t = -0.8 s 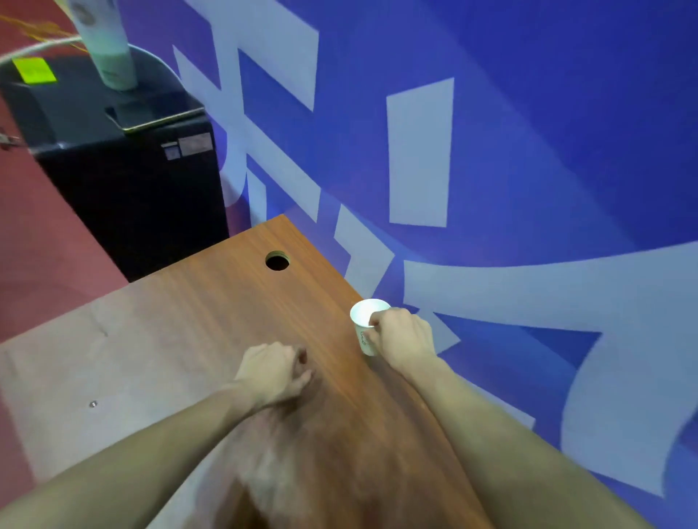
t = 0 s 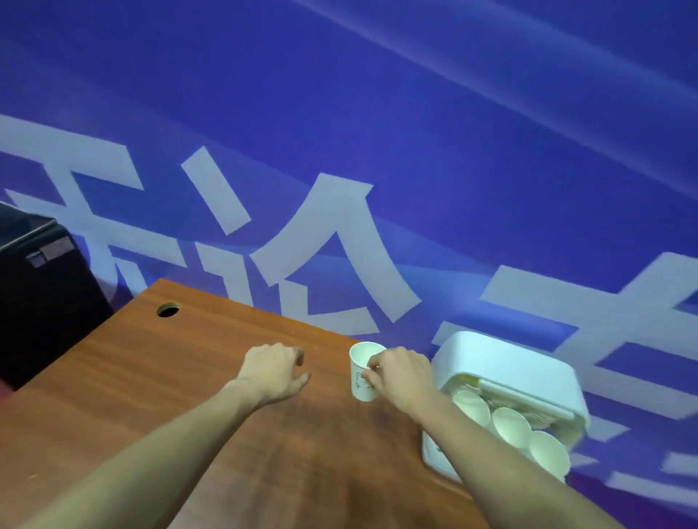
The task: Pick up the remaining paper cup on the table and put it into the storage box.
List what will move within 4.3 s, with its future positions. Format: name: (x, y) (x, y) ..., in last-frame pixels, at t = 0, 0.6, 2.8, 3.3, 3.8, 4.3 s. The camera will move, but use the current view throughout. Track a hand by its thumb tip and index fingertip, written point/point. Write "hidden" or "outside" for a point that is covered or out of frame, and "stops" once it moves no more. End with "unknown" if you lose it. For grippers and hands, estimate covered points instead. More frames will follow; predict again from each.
white paper cup: (366, 370) (545, 445) hidden (550, 448) stops
left hand: (312, 369)/(301, 355) (449, 417)/(435, 399) unknown
right hand: (364, 368)/(371, 366) (541, 443)/(551, 451) unknown

